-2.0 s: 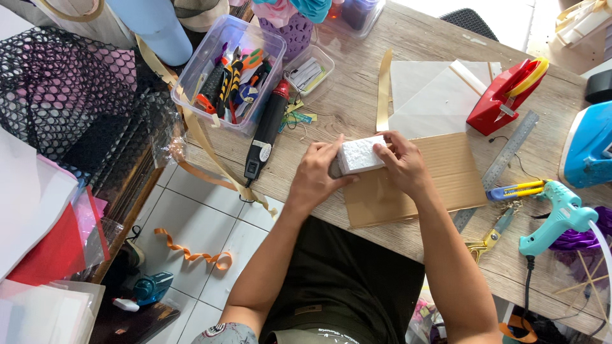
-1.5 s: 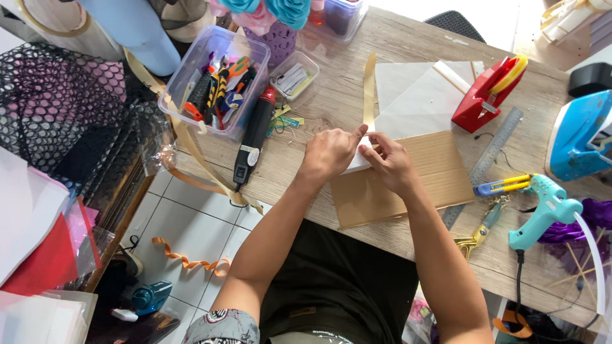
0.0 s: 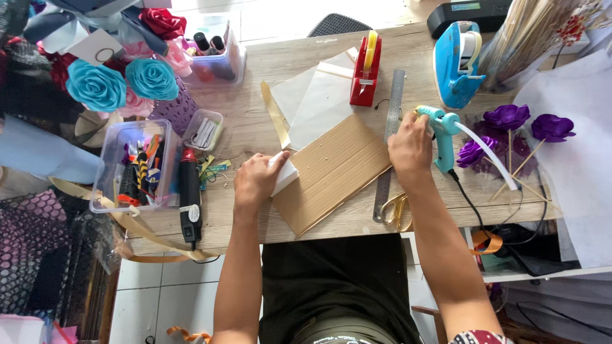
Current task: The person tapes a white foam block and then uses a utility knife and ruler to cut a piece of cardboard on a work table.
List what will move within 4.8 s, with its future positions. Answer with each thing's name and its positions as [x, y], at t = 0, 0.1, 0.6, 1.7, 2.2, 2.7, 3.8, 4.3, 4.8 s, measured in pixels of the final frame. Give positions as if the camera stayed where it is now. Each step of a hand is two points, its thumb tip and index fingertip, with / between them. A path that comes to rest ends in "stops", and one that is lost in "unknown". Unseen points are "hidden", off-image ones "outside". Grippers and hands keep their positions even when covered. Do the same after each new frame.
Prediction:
yellow utility knife: [414, 116] [414, 116] [414, 116] [404, 116] [396, 114] [352, 143] [394, 102] [367, 109] [336, 133]
turquoise glue gun: [443, 132] [443, 132] [459, 118] [457, 130] stops
right hand: [398, 137]/[412, 119] [395, 141]/[411, 144] [450, 140]/[465, 138] [403, 135]/[416, 129] [392, 131]/[408, 123] [359, 166]/[348, 144] [396, 125]/[406, 117] [369, 144]/[363, 118] [342, 140]/[328, 149]

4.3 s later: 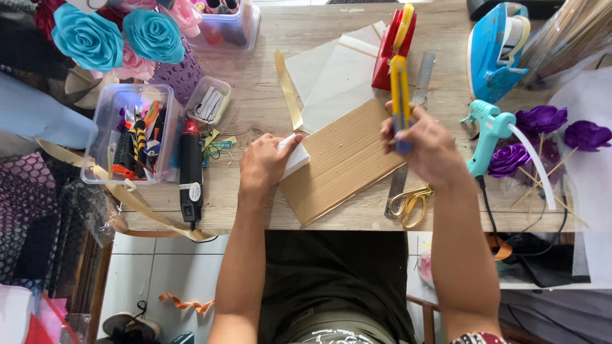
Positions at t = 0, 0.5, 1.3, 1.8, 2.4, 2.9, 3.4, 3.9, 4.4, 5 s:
white foam block: [295, 156] [294, 155] [294, 158] [293, 157] [294, 156] [292, 157] [288, 155] [297, 150] [322, 131] [316, 136]
yellow utility knife: [400, 97] [360, 121] [320, 172] [316, 168] [328, 193] [333, 134] [310, 124] [328, 119] [371, 135] [372, 140]
left hand: [299, 136]/[291, 153] [299, 136]/[291, 151] [302, 140]/[292, 148] [302, 140]/[293, 146] [302, 137]/[292, 151] [302, 139]/[286, 144] [263, 130]/[286, 140] [306, 166]/[286, 139] [330, 152]/[310, 128] [323, 156]/[306, 128]
right hand: [394, 136]/[390, 106] [365, 129]/[346, 136] [334, 199]/[328, 170] [331, 197]/[325, 172] [347, 222]/[338, 195] [318, 150]/[337, 137] [287, 144]/[315, 129] [308, 137]/[331, 125] [362, 144]/[372, 141] [365, 151]/[371, 145]

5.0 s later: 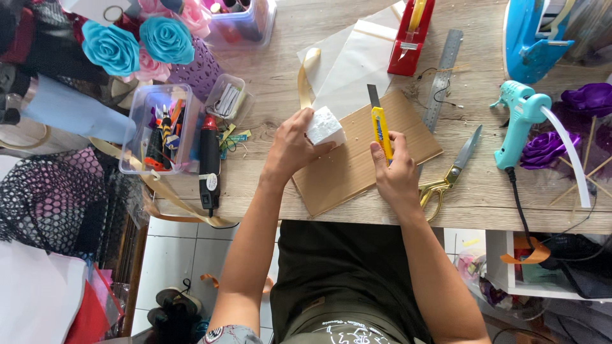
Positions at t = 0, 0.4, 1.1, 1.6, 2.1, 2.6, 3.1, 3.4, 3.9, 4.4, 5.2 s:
white foam block: [325, 128] [327, 127] [329, 126] [326, 126] [330, 127] [353, 118] [354, 121] [349, 123] [353, 123] [351, 124] [371, 112]
yellow utility knife: [381, 130] [365, 138] [361, 167] [400, 128] [393, 129] [392, 128] [382, 134] [385, 143] [374, 160] [390, 93] [413, 94]
left hand: [332, 148]/[315, 120] [332, 147]/[318, 121] [333, 148]/[319, 118] [330, 147]/[316, 109] [335, 147]/[321, 117] [351, 143]/[339, 109] [353, 144]/[342, 117] [348, 147]/[338, 119] [348, 143]/[340, 118] [349, 147]/[339, 122] [372, 135]/[360, 101]
right hand: [374, 142]/[383, 136] [367, 158]/[370, 150] [368, 187]/[376, 188] [401, 140]/[404, 136] [394, 139]/[395, 139] [394, 138]/[395, 140] [386, 146]/[380, 147] [388, 163]/[391, 149] [383, 184]/[387, 184] [365, 115]/[385, 113] [386, 113]/[407, 115]

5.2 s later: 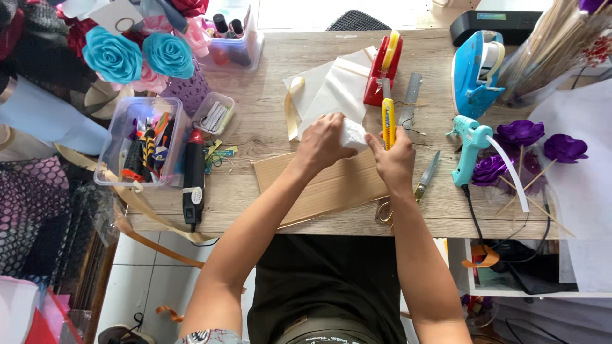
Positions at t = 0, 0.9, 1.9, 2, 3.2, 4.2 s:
white foam block: [352, 135] [391, 131] [378, 133] [374, 122] [218, 123] [218, 123]
brown cardboard piece: [323, 182] [323, 182] [323, 182] [323, 182] [340, 177] [338, 171]
yellow utility knife: [388, 120] [411, 156] [418, 172] [423, 172] [428, 100] [471, 67]
steel ruler: [405, 122] [405, 122] [405, 122] [405, 122] [405, 122] [412, 81]
left hand: [354, 154]/[343, 125] [362, 135]/[363, 122] [368, 145]/[361, 124] [367, 141]/[351, 115] [306, 164]/[302, 157] [304, 161]/[299, 157]
right hand: [366, 135]/[383, 138] [411, 165]/[413, 164] [419, 186]/[422, 185] [422, 184]/[427, 188] [406, 134]/[428, 122] [431, 81]/[447, 80]

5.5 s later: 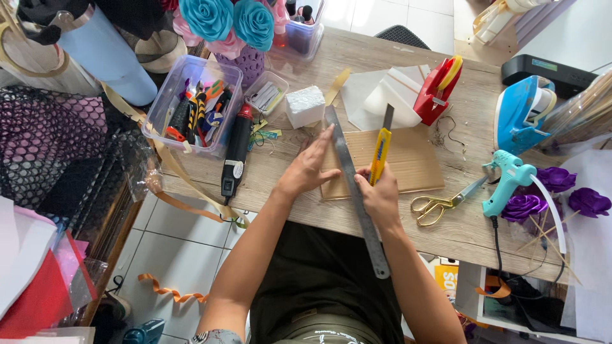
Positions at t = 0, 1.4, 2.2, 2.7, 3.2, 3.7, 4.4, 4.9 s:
yellow utility knife: [381, 151] [381, 135] [369, 140] [392, 133] [406, 129] [374, 139] [350, 154] [354, 180]
steel ruler: [357, 192] [355, 177] [356, 176] [357, 181] [357, 179] [353, 180] [351, 181] [348, 181]
left hand: [343, 176]/[334, 127] [348, 181]/[339, 141] [331, 158]/[321, 115] [347, 174]/[334, 122] [347, 173]/[334, 123] [346, 173]/[334, 126] [342, 174]/[337, 144] [342, 173]/[336, 144]
right hand: [357, 176]/[367, 173] [357, 159]/[377, 158] [353, 168]/[372, 159] [381, 139]/[383, 153] [407, 135]/[393, 144] [376, 148]/[370, 146] [356, 161]/[352, 144] [363, 196]/[360, 173]

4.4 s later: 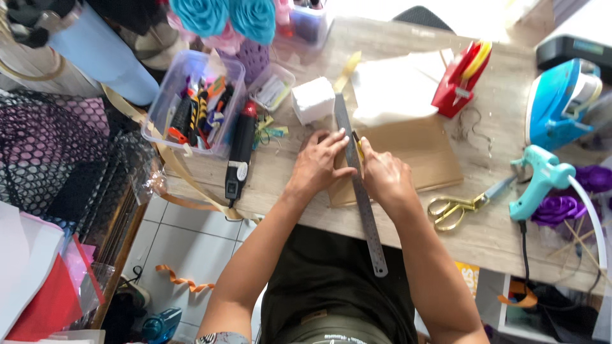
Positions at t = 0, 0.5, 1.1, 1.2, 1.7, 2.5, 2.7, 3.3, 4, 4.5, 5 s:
brown cardboard piece: [392, 160] [392, 160] [392, 160] [392, 160] [382, 163] [372, 163] stops
yellow utility knife: [361, 153] [365, 182] [373, 217] [373, 219] [434, 153] [412, 140] [381, 114] [412, 85] [409, 133] stops
steel ruler: [361, 185] [359, 184] [356, 185] [356, 186] [347, 191] [368, 191] [368, 191] [367, 192] [364, 187] stops
left hand: [352, 174]/[347, 141] [353, 173]/[346, 141] [350, 173]/[346, 141] [350, 172]/[346, 141] [344, 177]/[339, 142] [364, 178]/[357, 141] stops
right hand: [367, 161]/[363, 142] [374, 200]/[372, 174] [383, 247]/[381, 212] [382, 251]/[381, 215] [419, 160]/[443, 132] [400, 153]/[406, 144] [382, 132]/[391, 117] [400, 99]/[411, 90] [402, 137]/[400, 137] stops

